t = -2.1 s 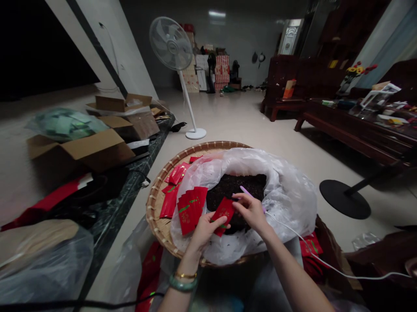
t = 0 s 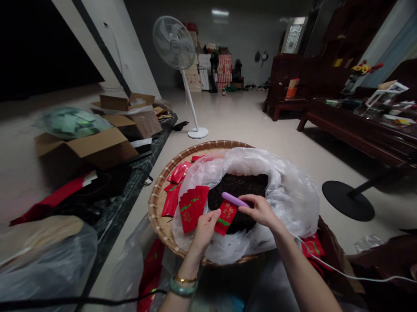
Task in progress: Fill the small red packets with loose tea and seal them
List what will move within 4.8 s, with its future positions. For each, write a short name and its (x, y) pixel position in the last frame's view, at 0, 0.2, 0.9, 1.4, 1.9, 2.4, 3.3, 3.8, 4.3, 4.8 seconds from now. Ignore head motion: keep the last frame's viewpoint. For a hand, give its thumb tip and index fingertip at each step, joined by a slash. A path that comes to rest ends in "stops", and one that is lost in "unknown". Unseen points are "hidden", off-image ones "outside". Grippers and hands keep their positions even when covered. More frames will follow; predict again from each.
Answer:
purple handheld heat sealer: (238, 203) (238, 202) (249, 194) (252, 199) stops
small red tea packet: (225, 218) (223, 219) (222, 213) (230, 222) (229, 198) hidden hidden hidden hidden hidden
small red tea packet: (188, 214) (188, 214) (188, 214) (188, 214) (188, 214) (188, 212) (224, 213) (226, 217) stops
left hand: (222, 210)/(224, 219) (221, 211)/(223, 219) (217, 210)/(219, 218) (226, 214)/(225, 226) (198, 212)/(198, 204) (188, 208)/(179, 198) (218, 218)/(216, 213) (223, 220)/(220, 216) (218, 217)/(219, 213) (214, 216)/(216, 212)
right hand: (238, 209)/(235, 201) (238, 210)/(235, 201) (247, 201)/(246, 191) (233, 200)/(234, 206) (238, 195)/(235, 199) (221, 219)/(218, 216) (236, 205)/(233, 194) (237, 205)/(235, 202) (229, 214)/(229, 212) (232, 215)/(225, 218)

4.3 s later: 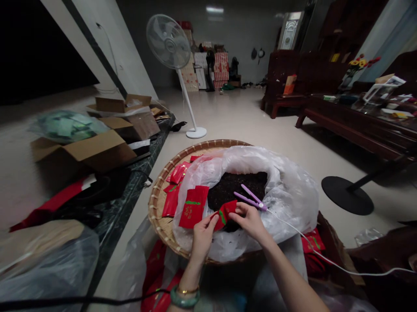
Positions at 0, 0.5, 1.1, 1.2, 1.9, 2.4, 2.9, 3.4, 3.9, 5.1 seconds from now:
small red tea packet: (225, 215) (226, 217) (225, 216) (219, 213) (211, 212) (214, 210) (217, 209) (217, 208) (220, 209) (227, 215)
left hand: (218, 215)/(219, 212) (214, 214)/(217, 211) (224, 220)/(225, 205) (219, 217)/(217, 204) (214, 216)/(208, 204) (216, 214)/(211, 202) (221, 212)/(217, 200) (221, 212)/(216, 200) (223, 214)/(219, 202) (224, 210)/(225, 209)
right hand: (230, 212)/(229, 210) (232, 213)/(226, 216) (232, 205)/(228, 218) (240, 195)/(231, 205) (230, 222)/(221, 210) (232, 212)/(226, 206) (228, 201)/(222, 194) (233, 197)/(230, 196) (232, 204)/(229, 204) (227, 212)/(230, 211)

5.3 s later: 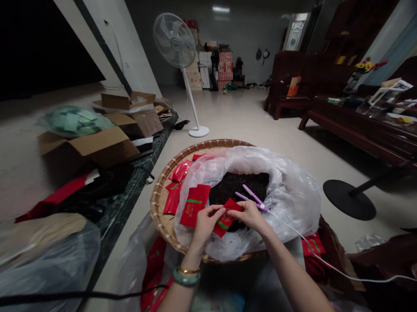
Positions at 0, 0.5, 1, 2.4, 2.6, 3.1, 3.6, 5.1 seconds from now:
purple handheld heat sealer: (253, 198) (253, 198) (250, 197) (243, 200) (238, 203) (238, 203) (249, 192) (252, 199)
left hand: (225, 209)/(224, 207) (226, 209)/(225, 203) (228, 211)/(225, 208) (230, 224)/(227, 219) (232, 224)/(228, 219) (222, 212)/(224, 215) (218, 211)/(217, 213) (211, 214)/(212, 210)
right hand: (227, 211)/(230, 215) (228, 205)/(230, 214) (249, 204)/(247, 190) (245, 209)/(240, 198) (241, 210)/(236, 202) (240, 210)/(236, 202) (250, 199)/(249, 189) (213, 209)/(208, 206)

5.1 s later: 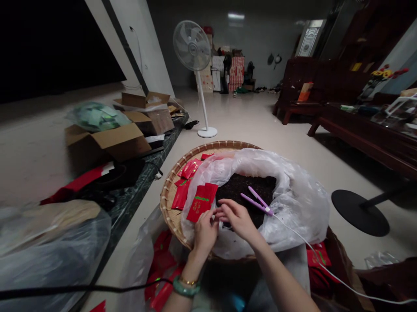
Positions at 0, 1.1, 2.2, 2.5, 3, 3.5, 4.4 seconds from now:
small red tea packet: (200, 204) (222, 210) (232, 215) (230, 214) (229, 216) (233, 214) (216, 208)
right hand: (220, 208)/(214, 204) (233, 213)/(230, 205) (245, 208)/(243, 205) (247, 209)/(244, 209) (237, 216)/(231, 215) (236, 210)/(228, 216) (229, 226)/(222, 212)

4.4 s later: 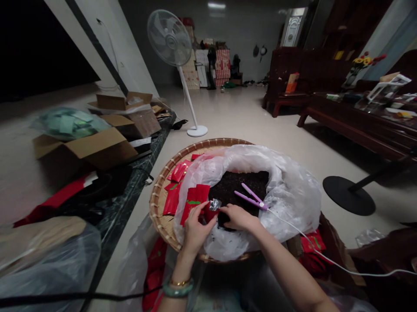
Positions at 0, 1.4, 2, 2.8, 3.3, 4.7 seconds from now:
small red tea packet: (210, 210) (219, 207) (222, 210) (231, 217) (230, 216) (225, 215)
left hand: (214, 214)/(208, 202) (222, 211)/(218, 199) (225, 215)/(219, 200) (231, 221)/(232, 218) (230, 212)/(232, 211) (235, 220)/(232, 219)
right hand: (225, 226)/(218, 212) (233, 198)/(228, 196) (227, 210)/(228, 212) (231, 217)/(234, 222) (232, 215)/(237, 218) (235, 201)/(235, 196)

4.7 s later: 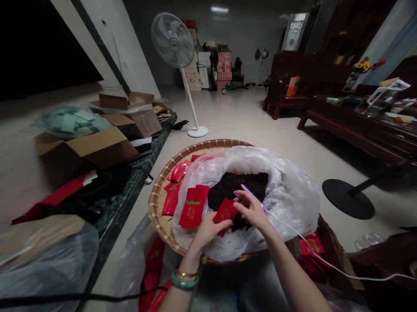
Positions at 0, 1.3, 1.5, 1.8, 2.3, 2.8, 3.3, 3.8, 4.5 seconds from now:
purple handheld heat sealer: (251, 196) (238, 203) (239, 202) (239, 201) (238, 202) (240, 203) (254, 191) (258, 197) (258, 197)
small red tea packet: (224, 216) (224, 218) (226, 218) (225, 217) (225, 218) (225, 218) (222, 214) (230, 223) (163, 247)
left hand: (234, 221)/(231, 220) (232, 215)/(231, 217) (229, 213)/(230, 218) (224, 209)/(229, 218) (224, 208)/(227, 218) (225, 210)/(227, 219) (220, 208)/(224, 217) (230, 215)/(229, 229) (212, 213)/(217, 213)
right hand: (234, 202)/(234, 197) (242, 210)/(237, 201) (244, 207)/(238, 200) (243, 207)/(239, 200) (242, 209)/(238, 201) (243, 210)/(239, 203) (256, 197)/(256, 189) (234, 199)/(239, 209) (216, 205)/(214, 199)

